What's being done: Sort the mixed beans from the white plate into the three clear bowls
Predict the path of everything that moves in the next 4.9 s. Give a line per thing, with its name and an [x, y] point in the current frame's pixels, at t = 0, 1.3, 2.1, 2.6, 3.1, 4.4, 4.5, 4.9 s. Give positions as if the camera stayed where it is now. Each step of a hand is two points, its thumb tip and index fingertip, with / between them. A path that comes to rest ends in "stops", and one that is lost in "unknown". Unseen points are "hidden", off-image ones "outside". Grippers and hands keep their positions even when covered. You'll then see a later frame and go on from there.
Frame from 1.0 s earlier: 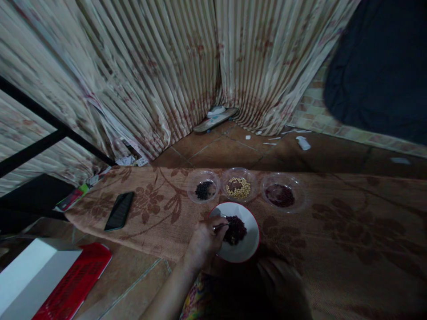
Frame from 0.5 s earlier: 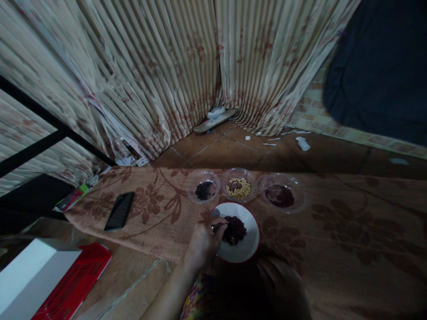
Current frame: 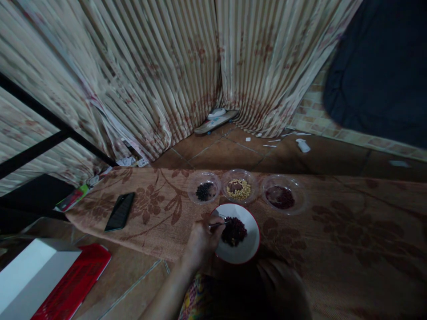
metal tweezers: [216, 225] [217, 224] [187, 195] [206, 229] [210, 226] [211, 228] stops
left hand: [222, 226]/[226, 226] [224, 224]/[227, 224] [193, 193]/[192, 193] [212, 233]/[216, 233] [215, 232]/[217, 231] [217, 231]/[220, 229] [217, 231]/[221, 228] [219, 231]/[222, 232]

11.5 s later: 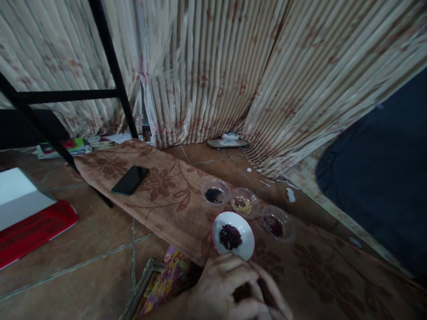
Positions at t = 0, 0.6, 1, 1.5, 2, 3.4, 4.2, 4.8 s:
metal tweezers: hidden [259, 247] [259, 248] [259, 250] [260, 250] [263, 248] [260, 252] [290, 251]
left hand: [267, 303]/[258, 284] [191, 212]/[193, 212] stops
right hand: [258, 281]/[249, 267] [256, 246]/[253, 244] [257, 251]/[253, 247] [250, 250]/[250, 246] [254, 249]/[254, 248] [258, 245]/[262, 246] [254, 254]/[253, 251] [276, 244]/[278, 245]

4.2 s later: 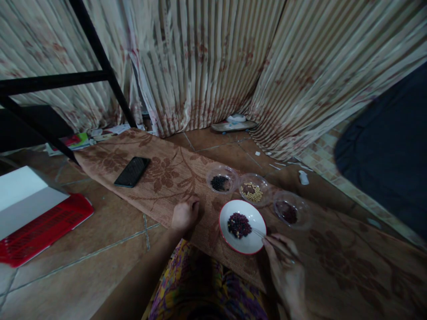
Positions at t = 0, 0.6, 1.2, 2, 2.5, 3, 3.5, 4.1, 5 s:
metal tweezers: [272, 242] [308, 242] [316, 238] [287, 242] [273, 243] [315, 237] [316, 232] [275, 239] [273, 238]
left hand: [197, 203]/[200, 203] [197, 203]/[200, 202] [197, 202]/[199, 202] [197, 203]/[200, 203] [197, 203]/[200, 203] [196, 202]/[199, 202] [196, 201]/[198, 201] [227, 220]/[228, 219] [229, 220]/[233, 219]
right hand: [266, 244]/[264, 240] [292, 234]/[293, 234] [305, 232]/[303, 233] unknown

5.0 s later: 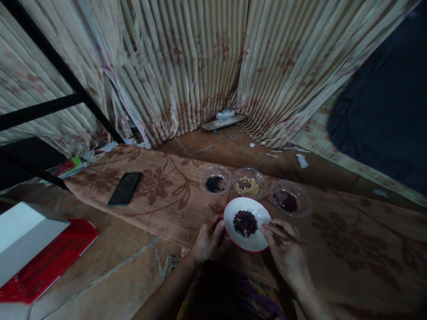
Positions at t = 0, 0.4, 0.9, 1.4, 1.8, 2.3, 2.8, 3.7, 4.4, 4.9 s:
metal tweezers: [274, 232] [274, 232] [275, 233] [275, 233] [275, 234] [273, 220] [243, 187] [279, 240] [279, 238] [275, 239]
right hand: [264, 231]/[262, 227] [265, 232]/[263, 228] [266, 232]/[264, 229] [267, 233]/[266, 229] [267, 232]/[265, 228] [268, 219]/[266, 218] [237, 187]/[237, 188] [270, 240]/[269, 241] [270, 239]/[269, 240] [265, 239]/[264, 237]

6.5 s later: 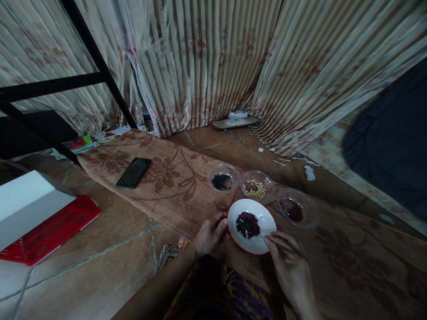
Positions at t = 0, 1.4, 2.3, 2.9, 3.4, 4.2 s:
metal tweezers: [278, 244] [279, 225] [283, 237] [280, 240] [278, 239] [280, 235]
right hand: [268, 242]/[265, 240] [271, 223]/[269, 224] [276, 236]/[273, 234] [270, 238]/[267, 236] [267, 238]/[265, 236] [272, 235]/[269, 234]

